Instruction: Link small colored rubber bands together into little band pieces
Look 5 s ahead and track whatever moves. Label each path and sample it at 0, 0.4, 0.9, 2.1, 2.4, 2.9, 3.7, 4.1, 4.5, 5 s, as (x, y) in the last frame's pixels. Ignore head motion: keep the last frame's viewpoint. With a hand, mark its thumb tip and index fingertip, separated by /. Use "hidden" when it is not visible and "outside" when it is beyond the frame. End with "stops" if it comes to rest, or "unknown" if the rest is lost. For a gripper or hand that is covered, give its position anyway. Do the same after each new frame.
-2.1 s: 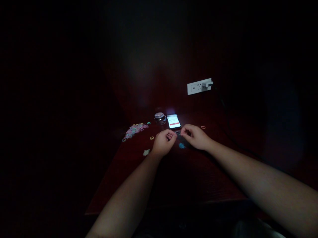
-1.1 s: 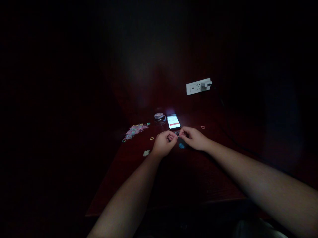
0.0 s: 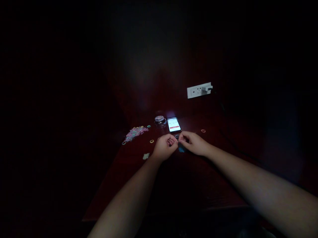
pale yellow rubber band: (178, 141) (178, 141) (141, 149) (145, 156) hidden hidden hidden hidden hidden hidden
light blue rubber band: hidden hidden hidden hidden hidden hidden hidden (131, 141) (132, 140) (179, 134)
left hand: (177, 142)/(177, 143) (177, 142)/(177, 143) (141, 150)/(140, 150) (142, 160)/(145, 153) (143, 160)/(144, 155) (137, 149)/(135, 146) (132, 144)/(132, 141) (130, 143)/(131, 142) (132, 141)/(132, 140) (177, 135)/(179, 134)

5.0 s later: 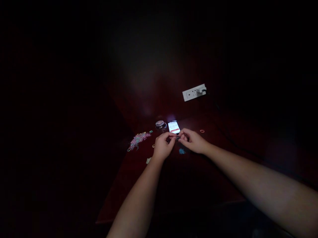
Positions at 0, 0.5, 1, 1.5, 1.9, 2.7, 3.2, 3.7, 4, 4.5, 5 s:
left hand: (175, 139)/(177, 137) (176, 144)/(178, 141) (176, 142)/(176, 141) (176, 142)/(176, 141) (175, 143)/(175, 141) (175, 142)/(175, 140) (175, 142)/(175, 140) (176, 143)/(176, 140) (174, 142)/(175, 140) (177, 145)/(178, 142) (176, 144)/(177, 143)

